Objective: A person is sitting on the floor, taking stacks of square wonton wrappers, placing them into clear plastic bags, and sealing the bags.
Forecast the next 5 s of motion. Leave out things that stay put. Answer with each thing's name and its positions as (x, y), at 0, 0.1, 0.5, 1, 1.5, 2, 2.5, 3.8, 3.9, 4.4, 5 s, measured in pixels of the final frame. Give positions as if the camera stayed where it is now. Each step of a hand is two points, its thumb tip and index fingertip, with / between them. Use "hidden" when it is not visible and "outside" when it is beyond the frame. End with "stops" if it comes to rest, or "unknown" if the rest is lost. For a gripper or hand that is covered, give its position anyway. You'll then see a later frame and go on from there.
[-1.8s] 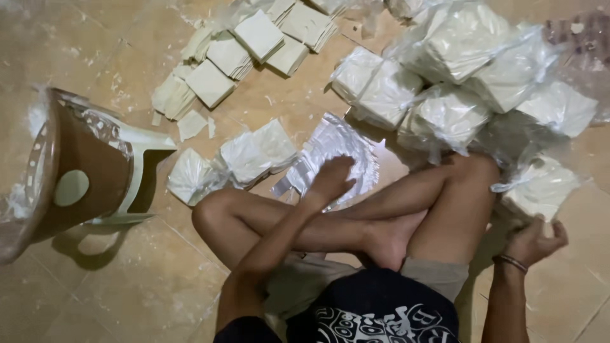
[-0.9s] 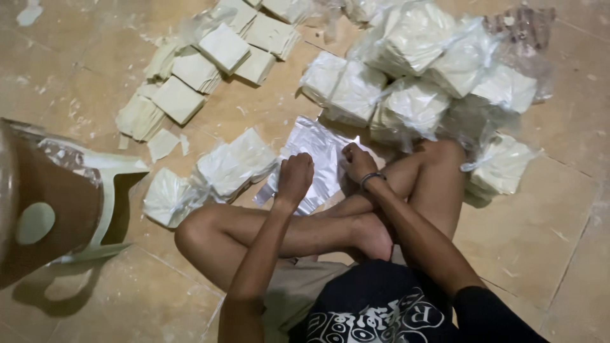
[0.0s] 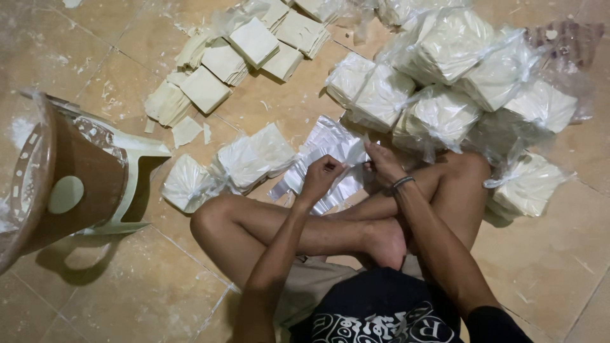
clear plastic bag: (341, 162) (342, 160) (346, 160) (348, 160) (350, 155) (350, 152) (330, 158) (316, 141) (317, 144) (352, 152) (346, 160)
left hand: (346, 166)/(342, 167) (342, 162)/(339, 165) (348, 163)/(347, 159) (357, 157)/(353, 152) (358, 153)/(356, 150) (353, 152)/(353, 147) (293, 153)/(299, 151) (298, 138)/(301, 129) (290, 139)/(295, 137) (345, 163)/(338, 148) (333, 153)/(336, 150)
right hand: (363, 143)/(364, 152) (364, 141)/(364, 150) (360, 151)/(360, 149) (361, 149)/(362, 144) (361, 145)/(362, 145) (359, 149)/(366, 147) (368, 151)/(372, 147) (340, 155)/(329, 163) (350, 149)/(341, 151) (348, 163)/(362, 162) (359, 157)/(351, 150)

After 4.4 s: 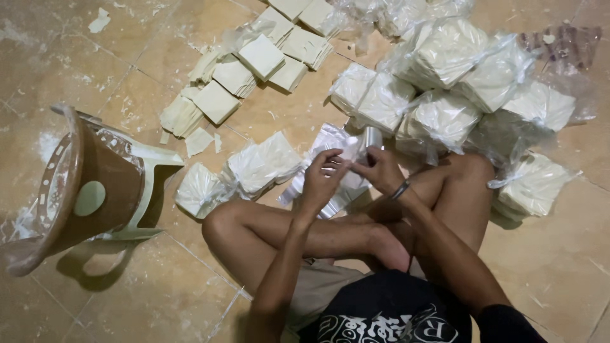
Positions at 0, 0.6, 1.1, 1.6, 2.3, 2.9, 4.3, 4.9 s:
clear plastic bag: (356, 155) (349, 163) (349, 162) (350, 161) (354, 170) (351, 172) (351, 162) (286, 150)
left hand: (348, 163)/(341, 150) (336, 155)/(340, 152) (333, 149)/(336, 153) (353, 158)/(350, 151) (344, 154)/(344, 154) (352, 156)/(341, 153) (319, 157)/(320, 143) (210, 162)/(224, 155)
right hand: (351, 165)/(365, 164) (362, 159)/(354, 153) (359, 169)/(368, 148) (354, 160)/(375, 131) (364, 157)/(376, 130) (352, 165)/(371, 132) (393, 135)/(391, 136) (380, 151)/(377, 155)

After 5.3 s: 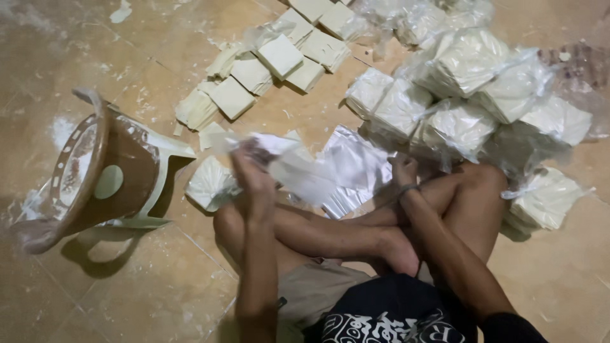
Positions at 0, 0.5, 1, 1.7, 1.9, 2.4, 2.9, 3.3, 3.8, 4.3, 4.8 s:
clear plastic bag: (291, 167) (351, 185) (370, 194) (376, 173) (382, 166) (383, 173) (384, 171) (384, 172) (379, 188) (380, 181) (377, 167)
left hand: (237, 142)/(249, 140) (349, 152)/(342, 134) (378, 180)/(377, 187) (374, 177)/(368, 175) (386, 181)/(376, 178) (385, 171)/(386, 160) (374, 166)/(370, 166) (370, 161)/(369, 174) (376, 163)/(379, 171) (373, 168)/(375, 172) (395, 187)/(393, 170)
right hand: (385, 155)/(397, 156) (365, 155)/(361, 157) (382, 156)/(384, 169) (397, 154)/(397, 150) (401, 155)/(408, 148) (398, 158)/(403, 156) (400, 159)/(407, 156) (408, 156)/(409, 155) (386, 173)/(388, 173) (422, 148)/(417, 151) (419, 153)/(420, 150)

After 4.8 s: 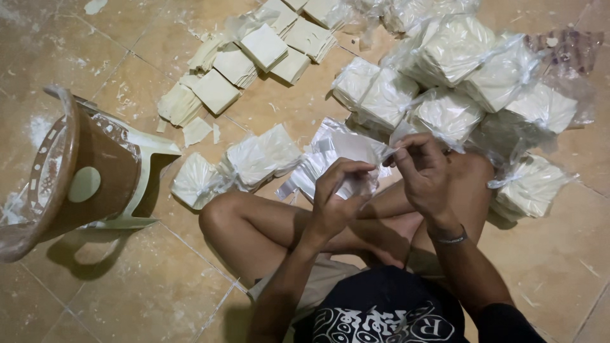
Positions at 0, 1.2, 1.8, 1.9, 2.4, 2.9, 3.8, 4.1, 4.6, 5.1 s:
clear plastic bag: (357, 164) (363, 173) (357, 169) (352, 161) (359, 166) (360, 175) (360, 179) (358, 185) (349, 174) (352, 181)
left hand: (375, 184)/(373, 166) (368, 163)/(369, 164) (363, 167)/(364, 168) (361, 166)/(361, 170) (315, 163)/(357, 196) (367, 168)/(363, 167) (352, 164)/(354, 168) (353, 165)/(356, 169) (349, 165)/(350, 169) (358, 164)/(356, 161)
right hand: (400, 149)/(401, 145) (380, 155)/(406, 118) (370, 154)/(368, 153) (376, 148)/(375, 149) (380, 146)/(381, 150) (371, 152)/(371, 154) (371, 149)/(369, 154) (364, 159)/(361, 159) (365, 156)/(362, 160) (365, 153)/(363, 155)

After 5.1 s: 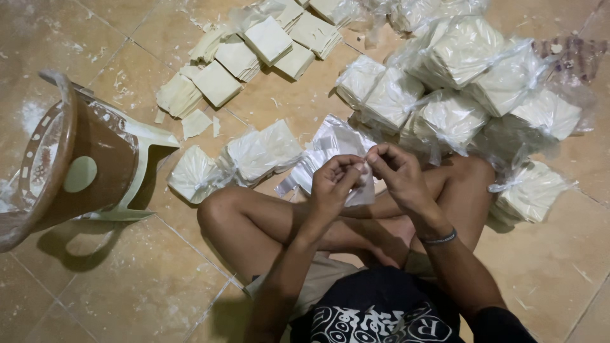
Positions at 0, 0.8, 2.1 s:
clear plastic bag: (356, 181) (357, 155) (352, 167)
left hand: (363, 165)/(362, 161) (327, 152)/(322, 144) (342, 152)/(345, 151)
right hand: (370, 153)/(368, 156) (401, 136)/(396, 138) (368, 139)/(374, 133)

